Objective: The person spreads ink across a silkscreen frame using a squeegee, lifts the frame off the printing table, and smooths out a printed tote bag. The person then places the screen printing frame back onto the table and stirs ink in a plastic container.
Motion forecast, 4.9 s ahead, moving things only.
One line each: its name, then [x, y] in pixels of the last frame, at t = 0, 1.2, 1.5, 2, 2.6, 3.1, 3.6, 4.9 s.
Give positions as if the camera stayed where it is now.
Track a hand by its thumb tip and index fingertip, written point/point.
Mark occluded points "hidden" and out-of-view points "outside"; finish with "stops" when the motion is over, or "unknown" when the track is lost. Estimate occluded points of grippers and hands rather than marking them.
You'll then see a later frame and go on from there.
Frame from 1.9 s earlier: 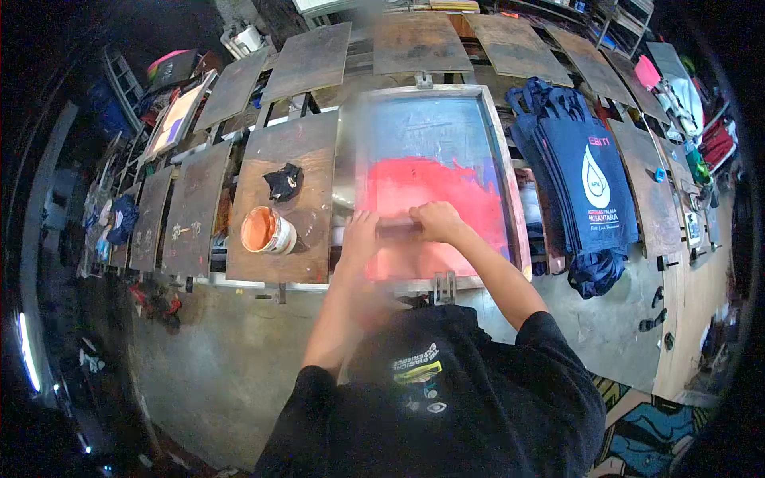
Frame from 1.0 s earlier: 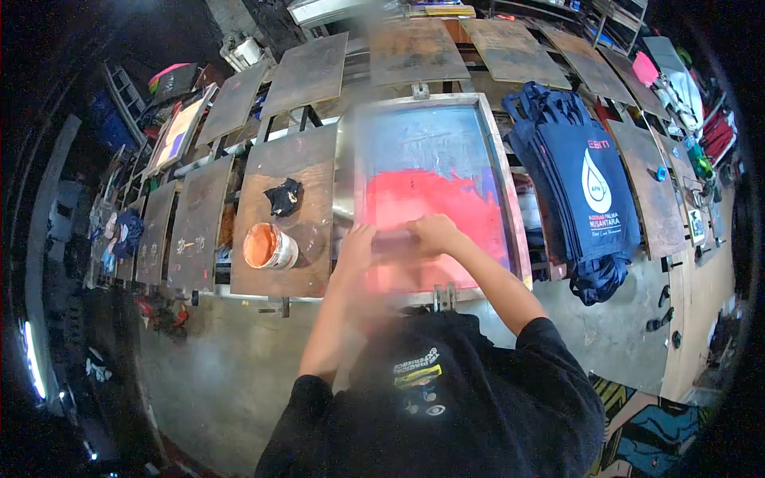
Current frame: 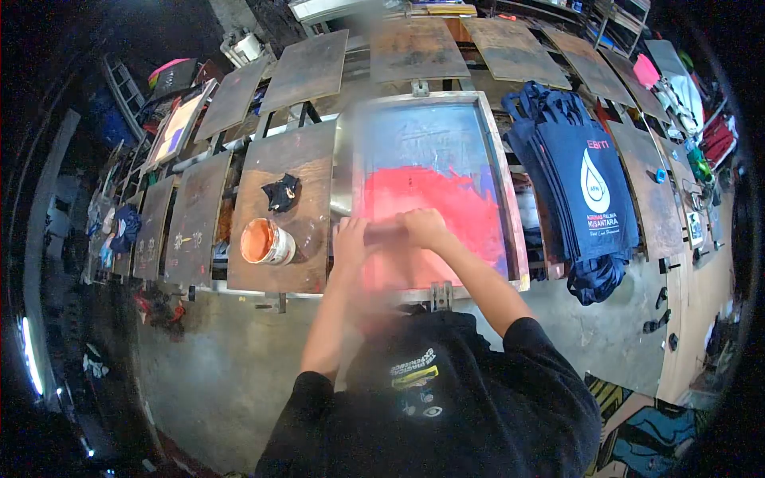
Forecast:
wooden squeegee: [385, 234] [394, 275] [386, 250] [387, 241] [385, 257] [385, 274] [383, 244] [384, 271]
left hand: [379, 247]/[370, 225] [386, 285]/[377, 274] [373, 259]/[366, 244] [379, 247]/[365, 235] [368, 260]/[363, 253] [374, 281]/[365, 270] [373, 251]/[361, 242] [374, 268]/[358, 260]
right hand: [409, 238]/[404, 227] [416, 269]/[415, 264] [410, 244]/[408, 243] [417, 240]/[412, 235] [411, 256]/[414, 249] [410, 268]/[407, 261] [402, 250]/[406, 240] [405, 262]/[405, 255]

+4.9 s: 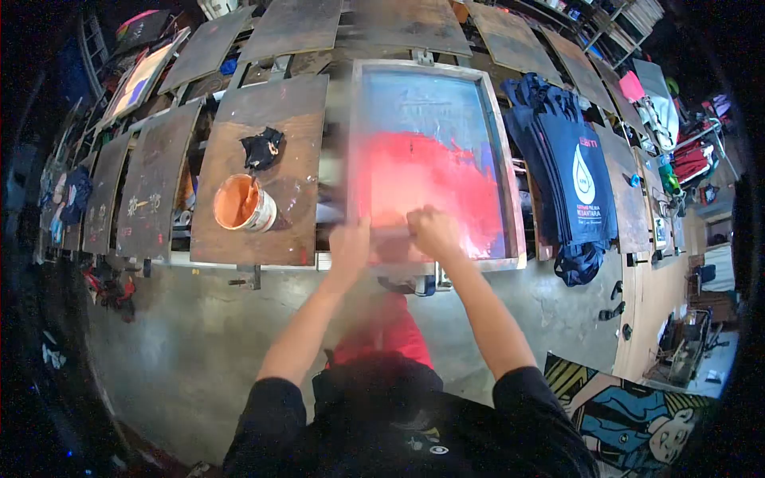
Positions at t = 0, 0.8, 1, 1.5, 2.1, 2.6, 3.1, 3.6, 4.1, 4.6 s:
wooden squeegee: [390, 241] [390, 245] [390, 227] [391, 238] [390, 222] [427, 198] [434, 199] [422, 206] [421, 205] [364, 208]
left hand: [377, 238]/[360, 228] [381, 259]/[363, 244] [382, 240]/[364, 223] [370, 246]/[365, 239] [375, 229]/[369, 217] [424, 203]/[438, 171] [355, 236]/[345, 231] [351, 239]/[344, 238] [348, 239]/[343, 240] [357, 267]/[352, 241]
right hand: [414, 232]/[416, 224] [415, 248]/[417, 241] [416, 232]/[416, 223] [412, 244]/[414, 239] [412, 235]/[418, 219] [442, 224]/[454, 211] [448, 211]/[448, 211] [440, 218]/[434, 213] [433, 213]/[433, 210] [354, 231]/[374, 214]

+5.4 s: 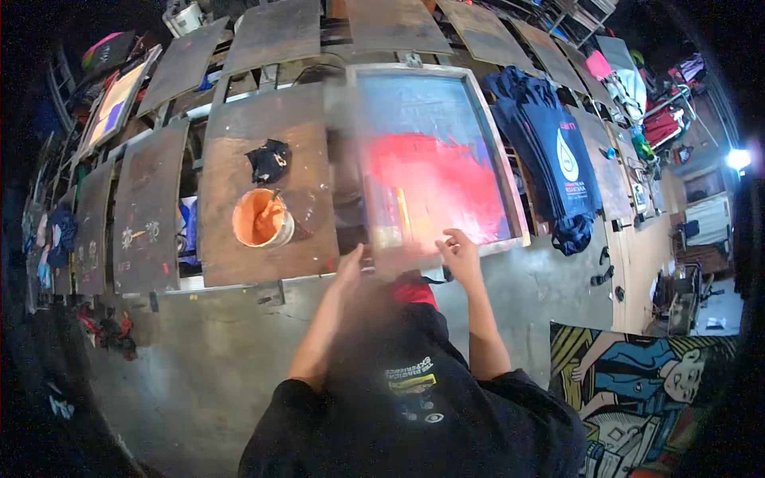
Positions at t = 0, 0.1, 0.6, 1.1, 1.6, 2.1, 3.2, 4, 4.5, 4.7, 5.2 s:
wooden squeegee: [386, 216] [386, 216] [386, 216] [386, 218] [383, 217] [391, 218] [384, 217] [378, 227] [335, 287] [313, 338] [295, 438]
silkscreen frame with red and blue mesh: [430, 158] [430, 158] [428, 156] [429, 161] [428, 158] [433, 157] [429, 156] [430, 135] [393, 127] [343, 169] [243, 337]
left hand: [360, 244]/[376, 248] [360, 244]/[376, 249] [360, 253]/[375, 254] [363, 255]/[377, 257] [361, 257]/[369, 256] [376, 261]/[381, 260] [362, 243]/[370, 243] [366, 254]/[374, 252] [331, 335]/[337, 318] [311, 379]/[316, 365] [312, 468]/[310, 459]
right hand: [438, 246]/[445, 235] [458, 246]/[464, 237] [525, 224]/[537, 212] [523, 226]/[529, 210] [528, 226]/[535, 209] [531, 224]/[536, 208] [521, 221]/[523, 219] [537, 224]/[535, 217] [537, 249]/[535, 235] [513, 269]/[513, 253] [421, 354]/[420, 333]

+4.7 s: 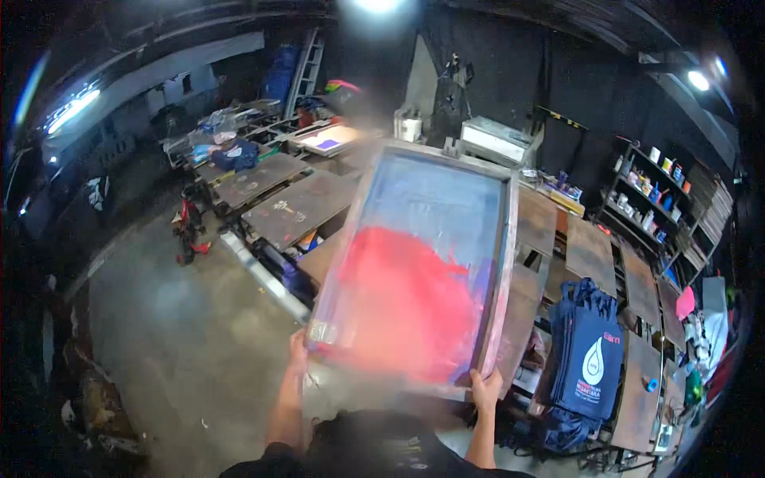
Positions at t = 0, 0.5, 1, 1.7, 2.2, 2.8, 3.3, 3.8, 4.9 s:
wooden squeegee: [327, 317] [234, 356] [214, 370] [206, 306] [196, 287] [193, 268] [197, 243] [206, 211] [227, 191]
silkscreen frame with red and blue mesh: [422, 261] [315, 281] [285, 302] [274, 280] [267, 275] [276, 260] [283, 245] [282, 227] [303, 226]
left hand: [301, 329]/[312, 328] [215, 375]/[224, 372] [200, 388]/[210, 390] [192, 318]/[201, 320] [184, 297]/[191, 301] [179, 273]/[185, 278] [183, 247]/[189, 251] [194, 214]/[199, 220] [217, 187]/[222, 198]
right hand: [475, 371]/[484, 365] [371, 369]/[383, 362] [326, 362]/[337, 356] [302, 298]/[311, 298] [285, 286]/[294, 286] [259, 276]/[268, 279] [255, 258]/[262, 261] [255, 231]/[261, 233] [245, 216]/[251, 222]

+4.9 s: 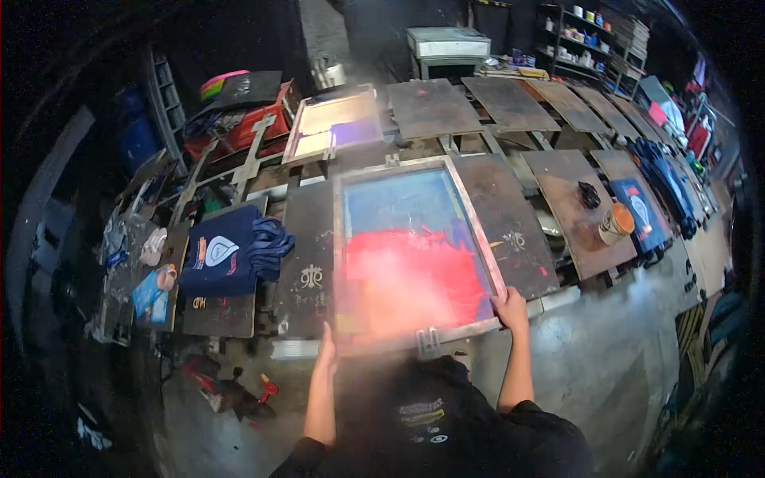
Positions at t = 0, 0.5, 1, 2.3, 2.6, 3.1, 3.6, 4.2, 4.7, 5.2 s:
silkscreen frame with red and blue mesh: [409, 247] [410, 248] [409, 250] [397, 227] stops
navy printed tote bag: [641, 213] [641, 213] [641, 213] [641, 213] [641, 213] [641, 213] [641, 213] [641, 213] [640, 206] [648, 197]
left hand: [323, 322]/[346, 326] [327, 322]/[345, 322] [327, 309]/[324, 298] [631, 361]/[631, 374] [644, 340]/[643, 350] [660, 262]/[660, 269] [647, 250]/[647, 257] [638, 249]/[632, 244] [632, 246]/[630, 246] [665, 206]/[663, 201]
right hand: [493, 300]/[503, 296] [484, 317]/[498, 309] [482, 323]/[496, 313] [620, 371]/[624, 362] [642, 353]/[645, 346] [662, 282]/[660, 279] [663, 272]/[661, 271] [678, 234]/[676, 234] [664, 233]/[665, 232] [671, 228]/[671, 226]

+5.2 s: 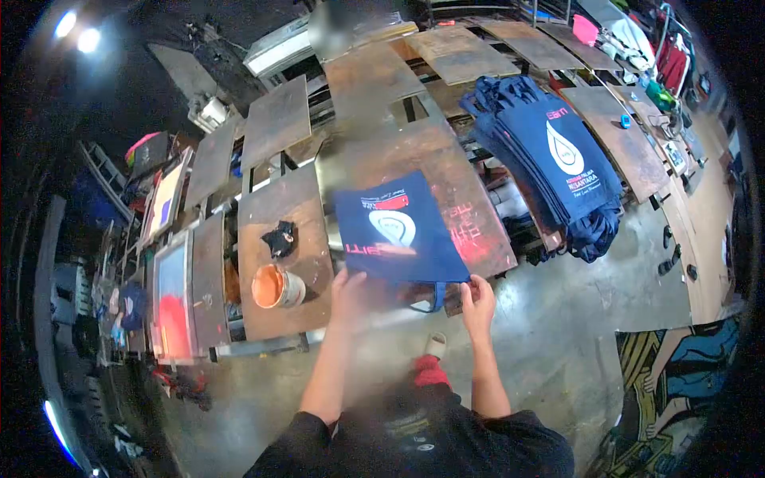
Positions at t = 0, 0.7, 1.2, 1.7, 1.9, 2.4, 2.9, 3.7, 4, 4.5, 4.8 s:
navy printed tote bag: [396, 231] [306, 348] [274, 395] [223, 415] [206, 417] [180, 428] [180, 440] [156, 412] [150, 409] [139, 395] [141, 394]
left hand: [365, 277]/[365, 263] [251, 406]/[255, 391] [238, 447]/[240, 443] [197, 456]/[194, 448] [188, 458]/[184, 450] [178, 474]/[174, 465] outside/[192, 466] [166, 435]/[165, 432] [147, 429]/[151, 426] [137, 421]/[136, 417] [133, 412]/[133, 407]
right hand: [466, 286]/[473, 279] [343, 366]/[358, 347] [294, 419]/[294, 422] [208, 403]/[206, 399] [189, 402]/[185, 398] [171, 415]/[167, 410] [159, 433]/[156, 432] [135, 401]/[133, 403] [131, 396]/[130, 397] [128, 388]/[126, 386] [125, 390]/[124, 386]

